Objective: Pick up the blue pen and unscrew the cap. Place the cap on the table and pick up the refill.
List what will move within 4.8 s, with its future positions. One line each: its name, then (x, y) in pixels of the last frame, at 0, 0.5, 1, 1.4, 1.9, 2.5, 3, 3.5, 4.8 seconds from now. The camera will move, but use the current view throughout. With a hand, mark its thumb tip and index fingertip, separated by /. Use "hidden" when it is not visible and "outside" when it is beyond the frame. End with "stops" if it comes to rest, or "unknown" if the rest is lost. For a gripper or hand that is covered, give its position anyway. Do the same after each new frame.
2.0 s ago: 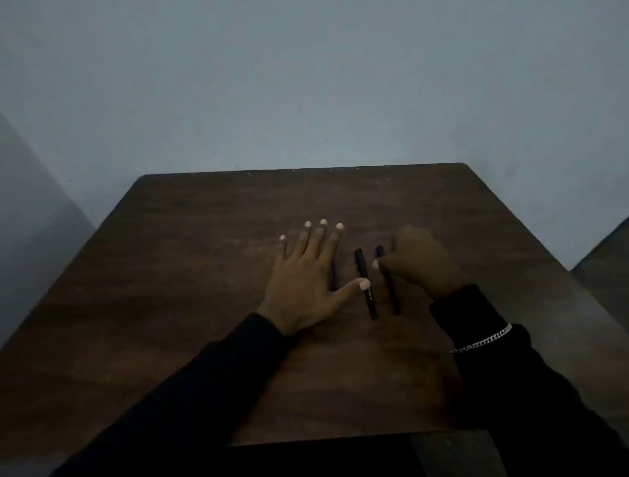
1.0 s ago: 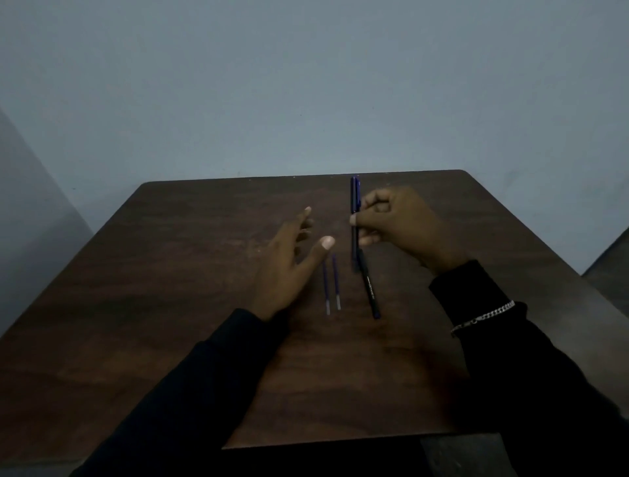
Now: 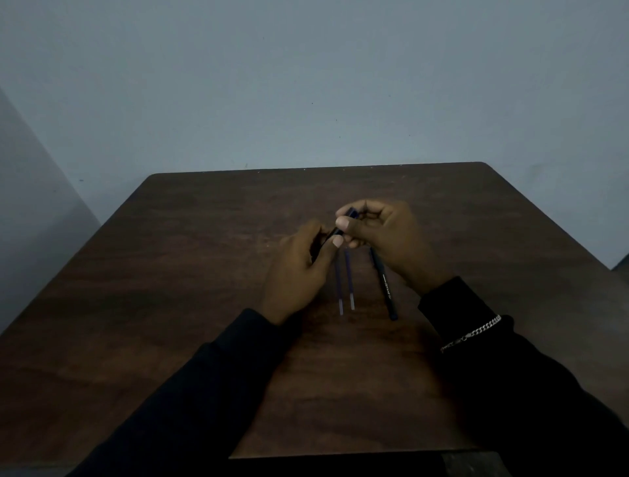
black pen cap with blue clip: (349, 216) (345, 216) (350, 214) (388, 200) (403, 253) (407, 255) (405, 257) (406, 262) (406, 262)
black and blue pen tip section: hidden hidden hidden (333, 225) (328, 224) (330, 223) (329, 223) (342, 232) (354, 229)
left hand: (334, 236)/(334, 245) (331, 231)/(341, 227) (337, 232)/(342, 236) (338, 231)/(331, 255) (334, 227)/(324, 255) (323, 226)/(334, 242) (319, 228)/(338, 253) (335, 240)/(342, 239) (337, 240)/(337, 256)
right hand: (340, 222)/(339, 217) (337, 223)/(332, 215) (341, 219)/(338, 214) (384, 192)/(377, 189) (392, 252)/(402, 245) (397, 250)/(404, 253) (404, 241)/(409, 249) (355, 204)/(362, 228) (352, 227)/(351, 232)

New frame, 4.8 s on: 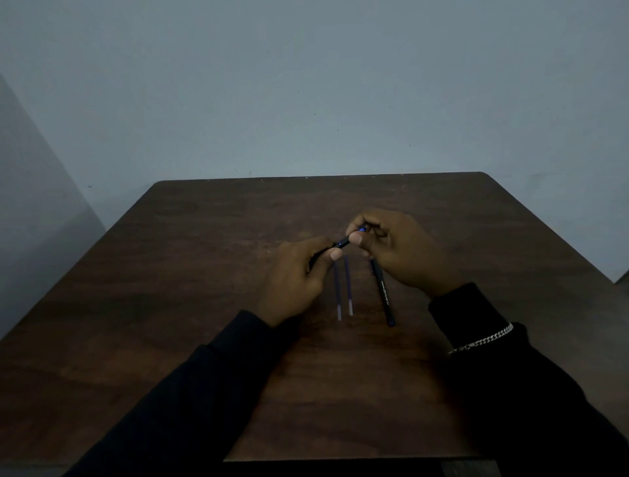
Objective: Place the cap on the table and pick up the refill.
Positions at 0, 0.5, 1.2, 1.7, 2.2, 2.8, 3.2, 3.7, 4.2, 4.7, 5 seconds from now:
black and blue pen tip section: (354, 235) (350, 243) (353, 236) (354, 237) (354, 234) (354, 229) (353, 224) (391, 196) (423, 237) (415, 259) (413, 260)
left hand: (337, 246)/(337, 262) (336, 249)/(338, 260) (335, 247)/(337, 259) (337, 245)/(337, 261) (336, 247)/(340, 253) (333, 241)/(338, 242) (334, 240)/(339, 246) (328, 239)/(326, 256) stops
right hand: (352, 233)/(350, 238) (345, 233)/(350, 243) (352, 244)/(343, 235) (355, 244)/(348, 238) (353, 240)/(347, 236) (348, 234)/(345, 229) (351, 227)/(347, 224) (388, 198)/(380, 183) (423, 247)/(427, 240) (417, 266)/(420, 262) (415, 259)/(420, 261)

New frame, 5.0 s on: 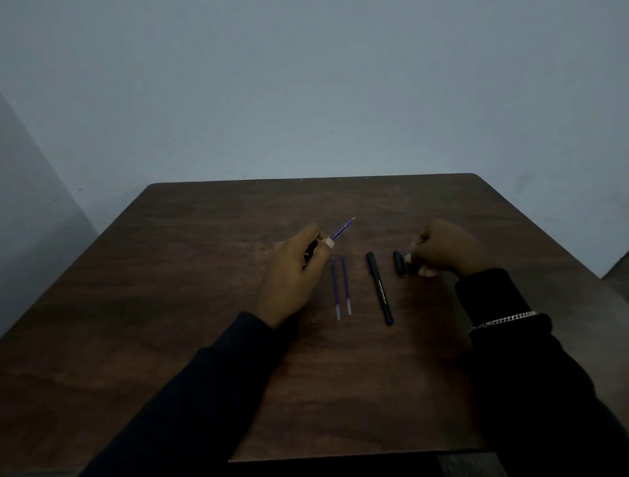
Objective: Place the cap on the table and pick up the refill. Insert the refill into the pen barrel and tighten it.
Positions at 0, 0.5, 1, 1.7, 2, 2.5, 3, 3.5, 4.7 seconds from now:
black barrel of blue pen: (312, 249) (312, 250) (315, 251) (312, 252) (280, 225) (244, 217) (248, 218) (255, 221) (290, 233)
blue ink refill: (341, 231) (339, 233) (340, 234) (349, 226) (354, 232) (262, 275) (260, 282) (261, 296) (261, 296)
left hand: (328, 239)/(328, 255) (328, 238)/(327, 256) (330, 240)/(330, 256) (329, 241)/(330, 256) (284, 219)/(296, 235) (236, 219)/(255, 231) (239, 219)/(257, 231) (247, 221)/(265, 234) (284, 229)/(299, 246)
right hand: (410, 258)/(416, 261) (425, 248)/(420, 262) (348, 234)/(343, 226) (368, 207)/(364, 207) (370, 208)/(365, 204) (278, 246)/(284, 243) (283, 249)/(284, 244) (285, 246)/(289, 249) (338, 267)/(338, 261)

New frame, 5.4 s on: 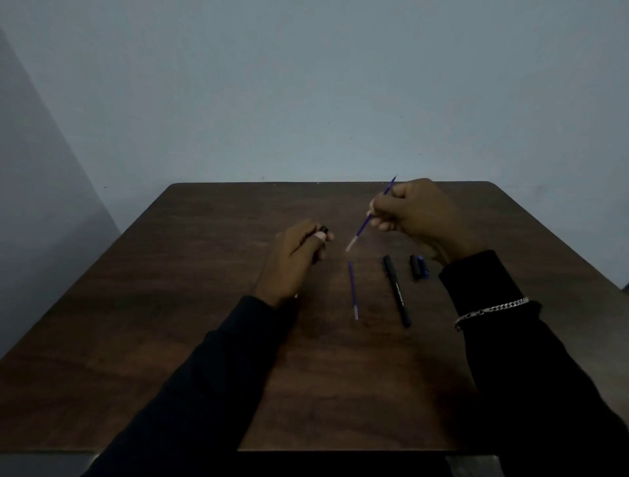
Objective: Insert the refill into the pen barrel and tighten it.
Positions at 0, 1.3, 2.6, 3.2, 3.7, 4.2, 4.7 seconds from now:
black barrel of blue pen: (320, 234) (323, 249) (331, 251) stops
black and blue pen tip section: (423, 267) (423, 267) (423, 267) (425, 267) (415, 243) (403, 214) (392, 213)
blue ink refill: (371, 215) (358, 220) (360, 234) (362, 236) stops
left hand: (319, 230)/(332, 240) (336, 241)/(339, 253) (346, 245)/(355, 242) (348, 244)/(357, 244) (348, 246)/(356, 247) (348, 247)/(354, 251) (350, 247)/(361, 255)
right hand: (374, 206)/(372, 217) (346, 230)/(344, 222) (428, 253)/(428, 253) (424, 260)/(428, 264) (431, 265)/(445, 268) (405, 212)/(403, 212) (396, 212)/(394, 211)

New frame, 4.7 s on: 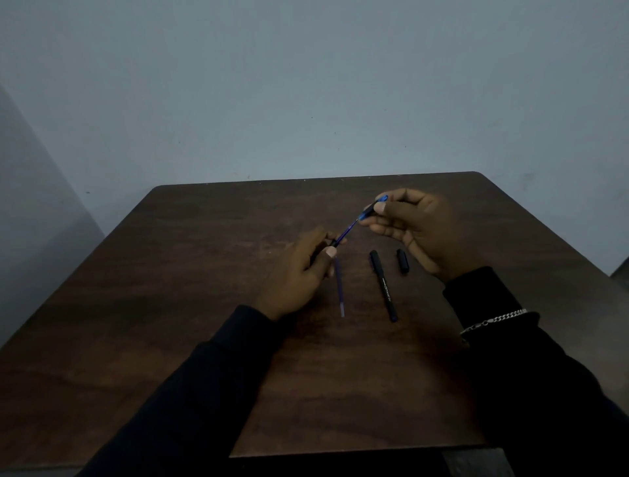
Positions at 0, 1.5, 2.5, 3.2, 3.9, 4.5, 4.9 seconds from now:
black and blue pen tip section: (372, 208) (354, 244) (359, 238) (357, 240) (359, 241) stops
right hand: (378, 206)/(376, 206) (355, 228)/(366, 252) (352, 238)/(349, 237) (356, 251)/(350, 236) (357, 249)/(352, 241) (355, 244)/(354, 240) (354, 238)/(357, 243)

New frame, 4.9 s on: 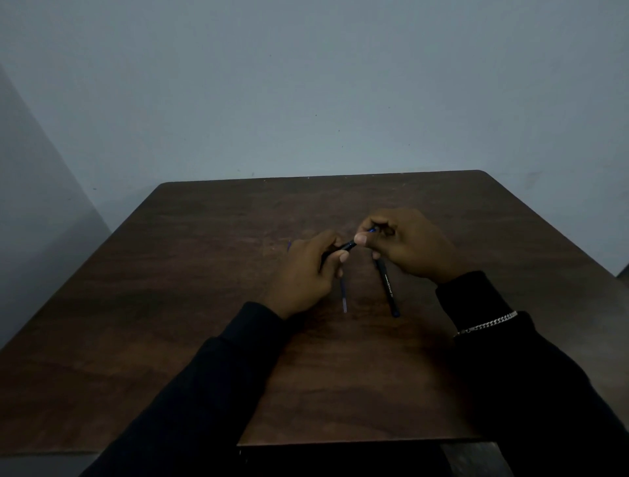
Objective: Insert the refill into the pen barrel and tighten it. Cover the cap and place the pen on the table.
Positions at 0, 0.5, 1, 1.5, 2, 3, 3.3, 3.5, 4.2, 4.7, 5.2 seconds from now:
black barrel of blue pen: (328, 254) (319, 247) (321, 249) (321, 248) (321, 249) (322, 251) (325, 251) (348, 267) (417, 287) stops
black pen cap with blue clip: (404, 265) (404, 265) (404, 256) (396, 205) (379, 203) (351, 228) (354, 225) (368, 222) (409, 246) (407, 250) (403, 256)
black and blue pen tip section: (367, 235) (348, 224) (350, 225) (350, 225) (351, 226) hidden hidden hidden hidden hidden hidden
left hand: (342, 249)/(342, 258) (335, 239)/(331, 251) (335, 240)/(333, 251) (335, 240)/(333, 251) (337, 240)/(333, 252) (332, 246)/(329, 253) (338, 243)/(339, 252) (356, 244)/(357, 253) (417, 261)/(407, 257) (409, 262)/(400, 263) (366, 248)/(365, 255)
right hand: (357, 234)/(361, 239) (397, 235)/(410, 241) (401, 259)/(408, 252) (395, 205)/(394, 194) (384, 201)/(386, 192) (362, 223)/(360, 217) (363, 214)/(361, 207) (373, 209)/(371, 203) (412, 252)/(411, 252) (411, 254)/(413, 257) (393, 241)/(397, 238)

